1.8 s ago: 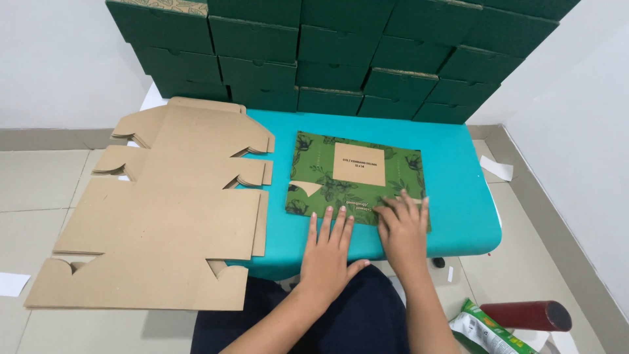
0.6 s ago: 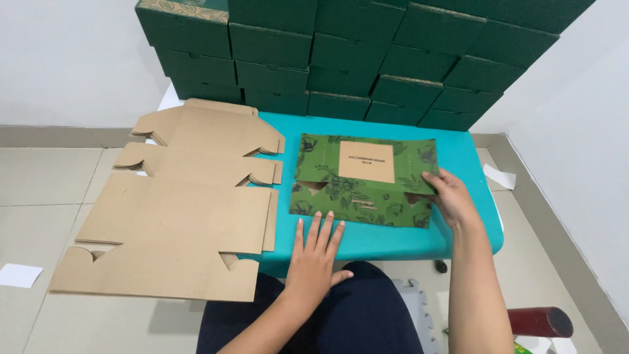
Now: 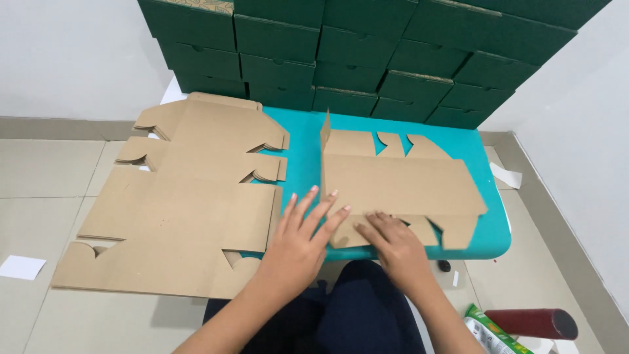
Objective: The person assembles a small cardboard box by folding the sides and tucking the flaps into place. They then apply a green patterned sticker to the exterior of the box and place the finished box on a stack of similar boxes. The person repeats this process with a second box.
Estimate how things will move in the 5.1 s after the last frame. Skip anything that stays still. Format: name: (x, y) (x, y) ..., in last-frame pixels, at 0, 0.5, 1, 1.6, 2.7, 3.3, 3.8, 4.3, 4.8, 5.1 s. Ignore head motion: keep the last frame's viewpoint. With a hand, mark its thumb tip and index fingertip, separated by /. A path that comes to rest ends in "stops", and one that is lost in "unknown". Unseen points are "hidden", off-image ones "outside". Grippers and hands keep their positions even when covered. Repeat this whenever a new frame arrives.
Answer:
green patterned cardboard box: (398, 187) (383, 187) (379, 186) (378, 189) (376, 182) stops
left hand: (323, 241)/(350, 209) (293, 204)/(299, 174) (300, 232)/(301, 211) (303, 237)/(314, 213) (311, 240)/(323, 214) (314, 247)/(321, 215) (373, 239)/(381, 210) (372, 239)/(383, 209) (382, 237)/(386, 212) (376, 237)/(386, 211)
right hand: (382, 237)/(360, 222) (308, 248)/(312, 217) (305, 239)/(308, 210) (343, 260)/(358, 222) (329, 227)/(329, 212) (366, 226)/(364, 213) (417, 236)/(421, 226) (424, 230)/(436, 214) (388, 226)/(397, 213) (400, 225)/(399, 213)

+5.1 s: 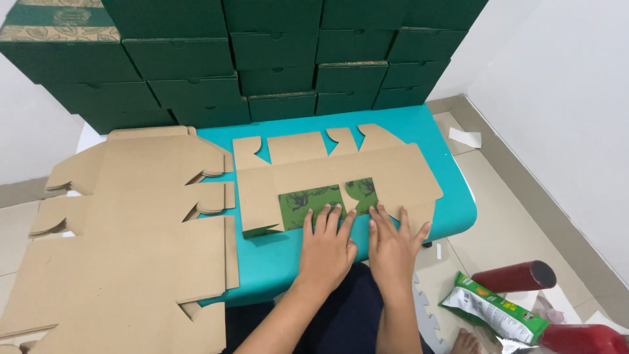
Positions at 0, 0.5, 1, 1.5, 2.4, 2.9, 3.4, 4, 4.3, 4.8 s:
green patterned cardboard box: (336, 183) (338, 181) (340, 178) (337, 179) (331, 178) (328, 176) (330, 199) (371, 231) (372, 232) (353, 208)
left hand: (349, 240)/(353, 211) (354, 238)/(353, 211) (354, 239)/(354, 211) (355, 239)/(355, 211) (356, 238)/(355, 209) (358, 238)/(358, 209) (369, 264)/(371, 233) (350, 277)/(362, 274) (333, 276)/(351, 237) (260, 253)/(237, 222)
right hand: (370, 223)/(368, 209) (405, 224)/(426, 211) (417, 215)/(443, 194) (392, 209)/(392, 196) (401, 196)/(413, 177) (398, 167)/(402, 151) (405, 232)/(415, 222) (433, 267)/(445, 229) (446, 267)/(442, 258) (364, 256)/(357, 250)

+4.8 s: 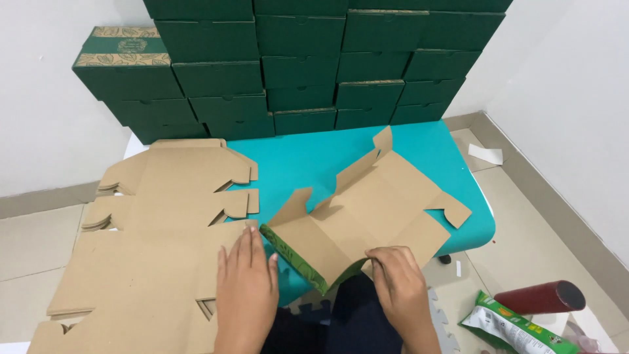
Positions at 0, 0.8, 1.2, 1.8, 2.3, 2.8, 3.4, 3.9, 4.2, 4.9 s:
green patterned cardboard box: (364, 216) (354, 212) (356, 211) (354, 210) stops
left hand: (275, 257)/(255, 226) (289, 276)/(274, 250) (286, 278)/(277, 251) (303, 276)/(288, 248) (318, 271)/(286, 247) (318, 272)/(309, 239) (334, 270)/(325, 242) (335, 273)/(322, 241) (335, 274)/(323, 241) (335, 279)/(323, 241)
right hand: (373, 262)/(366, 256) (292, 233)/(296, 212) (286, 259)/(285, 249) (307, 300)/(304, 253) (333, 294)/(330, 252) (333, 271)/(333, 236) (332, 249)/(332, 246) (367, 272)/(371, 235) (360, 226)/(391, 207) (379, 230)/(397, 207)

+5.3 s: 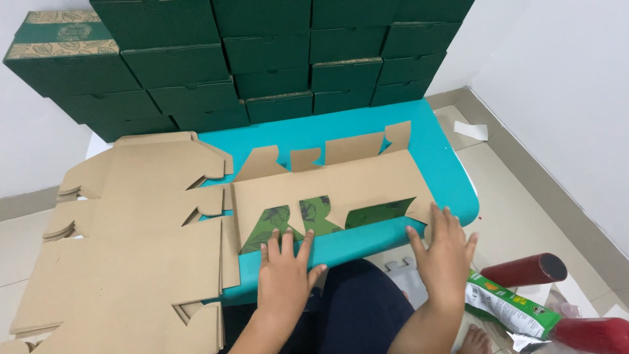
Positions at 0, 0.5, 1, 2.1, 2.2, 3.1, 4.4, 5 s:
green patterned cardboard box: (332, 195) (337, 190) (334, 191) (329, 191) (329, 191) (326, 191) (312, 186) (315, 188)
left hand: (324, 268)/(309, 229) (361, 243)/(345, 213) (369, 217)/(367, 212) (371, 223)/(366, 223) (370, 223)/(367, 223) (319, 234)/(320, 230) (341, 217)/(347, 216) (343, 222)/(346, 221)
right hand: (409, 227)/(431, 204) (448, 209)/(461, 190) (419, 206)/(441, 186) (410, 209)/(397, 203) (404, 210)/(392, 205) (392, 211)/(384, 205) (368, 216)/(359, 217) (370, 216)/(360, 219)

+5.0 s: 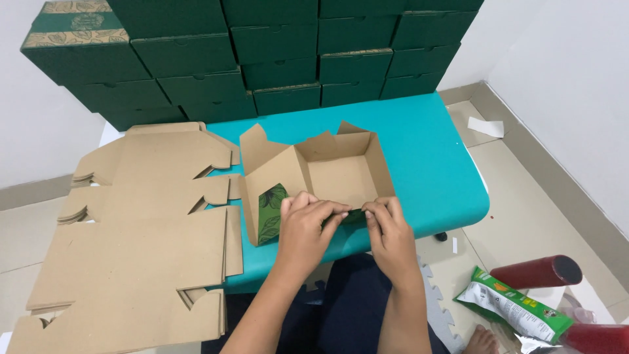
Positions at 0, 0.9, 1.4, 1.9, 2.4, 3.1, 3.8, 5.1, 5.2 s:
green patterned cardboard box: (316, 180) (339, 181) (344, 188) (342, 184) (351, 176) (357, 178) (354, 180) (349, 176) (350, 169)
left hand: (343, 215)/(346, 213) (345, 224)/(347, 224) (355, 243)/(339, 214) (330, 235)/(338, 228) (313, 212)/(319, 203) (323, 222)/(327, 213) (312, 214)/(313, 207) (325, 233)/(319, 182) (316, 224)/(298, 178)
right hand: (371, 209)/(361, 213) (425, 204)/(421, 195) (398, 217)/(397, 203) (363, 224)/(355, 216) (379, 209)/(375, 207) (352, 213)/(342, 209) (343, 217)/(332, 214) (343, 222)/(343, 218) (349, 222)/(353, 220)

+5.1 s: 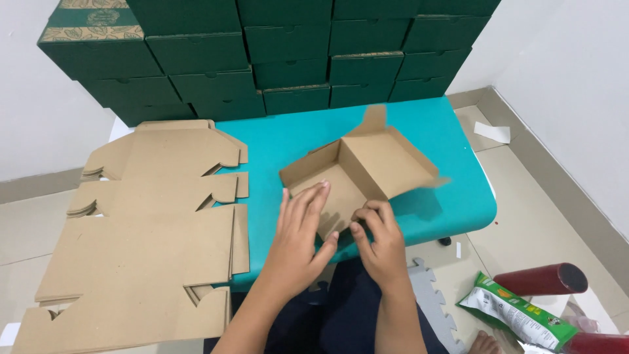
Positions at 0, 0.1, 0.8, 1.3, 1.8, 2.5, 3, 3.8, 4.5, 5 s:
green patterned cardboard box: (359, 177) (359, 170) (310, 144) (312, 139) (310, 130) (308, 135) (308, 141) (301, 139) stops
left hand: (334, 233)/(329, 182) (326, 223)/(309, 177) (280, 142)/(277, 128) (273, 119)/(283, 119) (275, 133)/(273, 115) (264, 124)/(262, 105) (264, 120)/(257, 94) (258, 126)/(259, 99) (265, 135)/(262, 99) (266, 134)/(261, 100)
right hand: (351, 222)/(351, 219) (358, 223)/(360, 221) (369, 140)/(361, 129) (351, 106)/(341, 98) (355, 111)/(350, 86) (354, 112)/(341, 97) (360, 135)/(357, 115) (339, 127)/(337, 99) (339, 121)/(342, 96) (337, 117)/(339, 99)

